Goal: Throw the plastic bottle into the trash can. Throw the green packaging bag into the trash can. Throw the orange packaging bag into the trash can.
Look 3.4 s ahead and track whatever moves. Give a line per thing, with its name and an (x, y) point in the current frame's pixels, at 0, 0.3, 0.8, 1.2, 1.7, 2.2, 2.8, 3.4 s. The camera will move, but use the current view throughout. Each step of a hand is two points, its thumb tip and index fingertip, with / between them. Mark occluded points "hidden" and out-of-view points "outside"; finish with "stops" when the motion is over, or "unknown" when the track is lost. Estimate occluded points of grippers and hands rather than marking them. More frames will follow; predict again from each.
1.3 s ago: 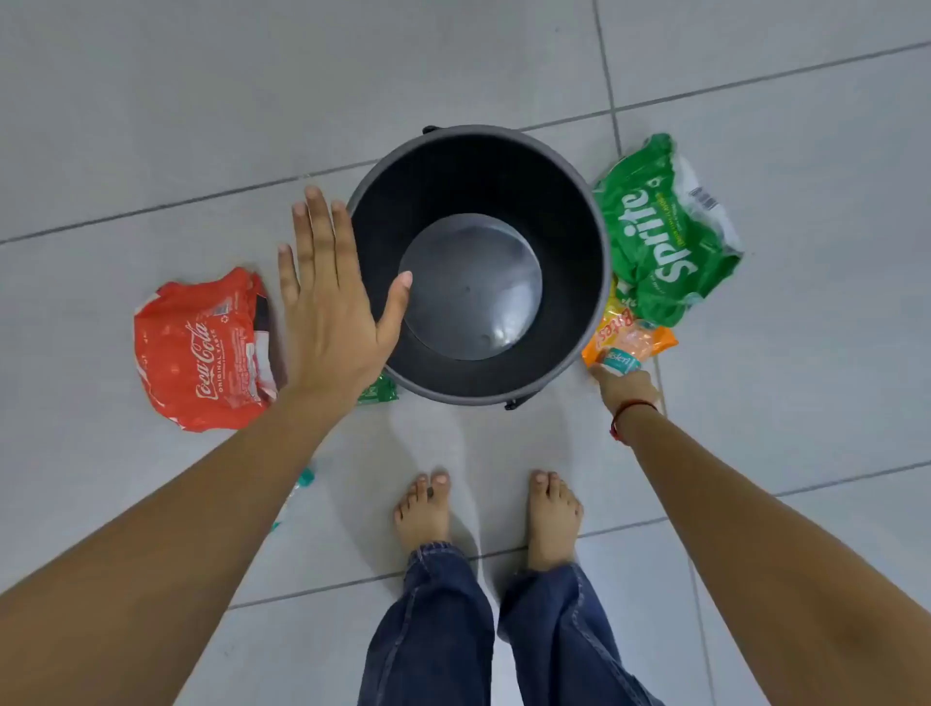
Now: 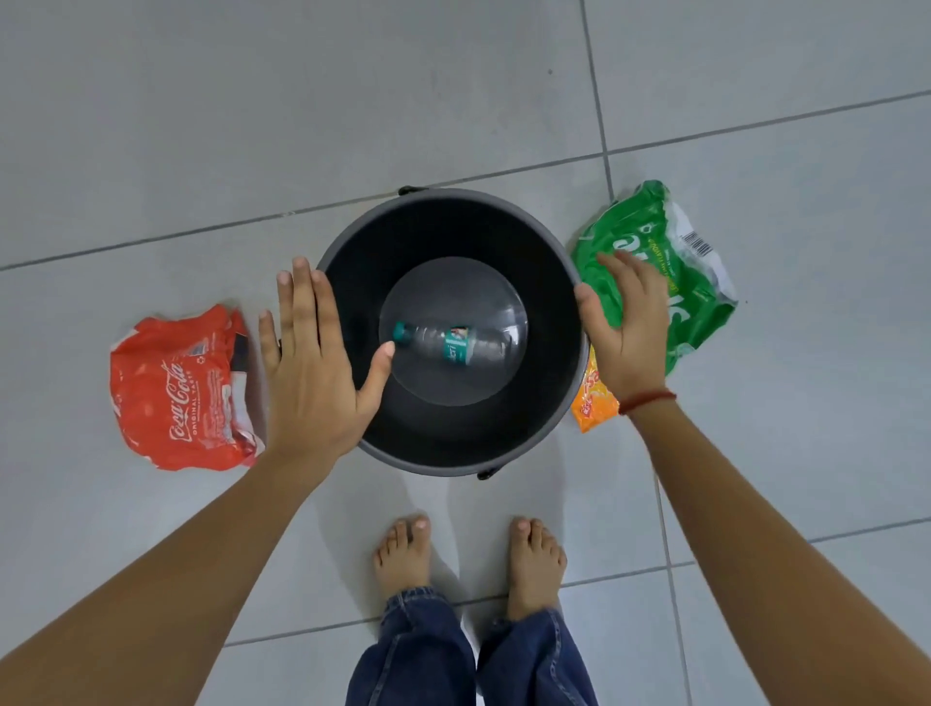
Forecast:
large green Sprite packaging bag: (666, 277) (656, 273) (681, 257) (453, 322) (425, 342) stops
orange snack packaging bag: (595, 396) (595, 396) (595, 396) (595, 396) (595, 396) (570, 352) (542, 303) (438, 339)
left hand: (387, 339)/(316, 269) (388, 337)/(319, 268) (384, 338)/(319, 272) (349, 331)/(313, 267) (370, 330)/(315, 273) (374, 328)/(314, 269) (356, 326)/(320, 268) (266, 376)/(229, 327)
right hand: (578, 279)/(599, 262) (580, 321)/(642, 278) (662, 355)/(679, 277) (425, 379)/(420, 340) (529, 283)/(537, 248) unknown

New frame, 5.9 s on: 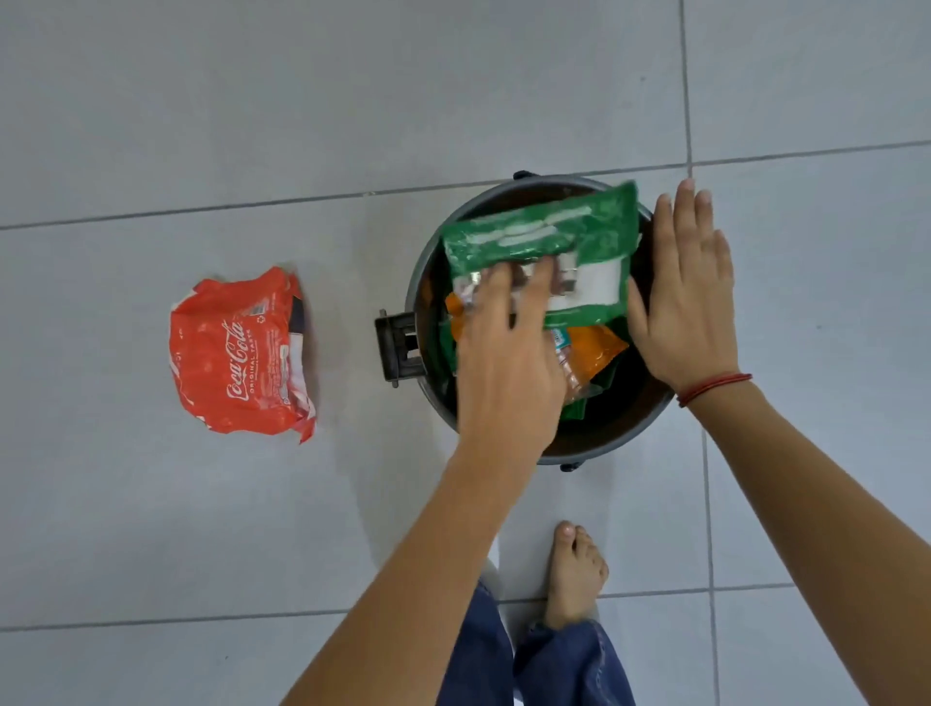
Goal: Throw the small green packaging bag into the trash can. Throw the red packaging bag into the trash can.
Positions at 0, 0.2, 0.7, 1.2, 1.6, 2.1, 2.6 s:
small green and white packaging bag: (543, 262) (532, 297) (534, 304) (534, 304) (534, 304) hidden hidden
red Coca-Cola packaging bag: (242, 354) (242, 354) (242, 354) (268, 338) (395, 331) (505, 298) (520, 319)
left hand: (546, 340)/(549, 276) (543, 342)/(529, 296) (323, 324)/(314, 298) (438, 507)/(436, 489) (430, 433)/(423, 407) (577, 329)/(580, 310) (586, 322)/(575, 292)
right hand: (620, 260)/(669, 196) (633, 257)/(672, 193) (619, 258)/(672, 192) (623, 262)/(672, 196) (636, 255)/(665, 200) (638, 253)/(671, 198) (623, 269)/(666, 215)

